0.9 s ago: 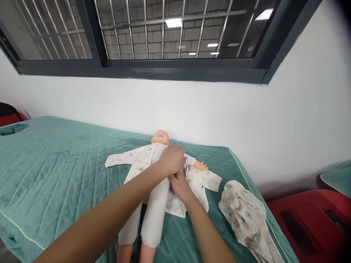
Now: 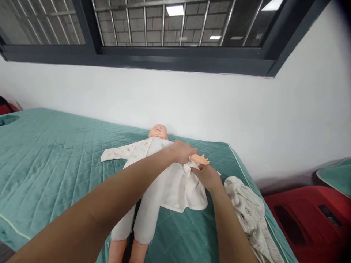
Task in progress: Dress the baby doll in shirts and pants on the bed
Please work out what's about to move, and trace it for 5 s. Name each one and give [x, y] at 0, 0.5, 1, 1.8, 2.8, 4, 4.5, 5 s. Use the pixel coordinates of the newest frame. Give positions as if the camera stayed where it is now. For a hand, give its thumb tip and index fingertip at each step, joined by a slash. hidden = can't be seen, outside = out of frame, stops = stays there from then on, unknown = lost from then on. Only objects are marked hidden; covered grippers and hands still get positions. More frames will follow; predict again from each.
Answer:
baby doll: [150, 184] [150, 180] [150, 179] [150, 179] [149, 183] [149, 183] [149, 183] [156, 178]
white printed baby shirt: [178, 183] [181, 179] [182, 181] [171, 166] [166, 158] [150, 163] [151, 165] [157, 160]
left hand: [187, 158]/[191, 157] [188, 159]/[188, 159] [190, 161]/[187, 158] [181, 150]/[173, 152] [161, 139]/[163, 140] [121, 189]/[121, 189] [111, 179]/[111, 169] [142, 144]/[151, 146]
right hand: [194, 168]/[199, 173] [214, 156]/[222, 163] [217, 152]/[204, 155] [167, 168]/[174, 166] [147, 178]/[144, 168] [163, 179]/[167, 163] [182, 180]/[184, 176] [177, 149]/[172, 148]

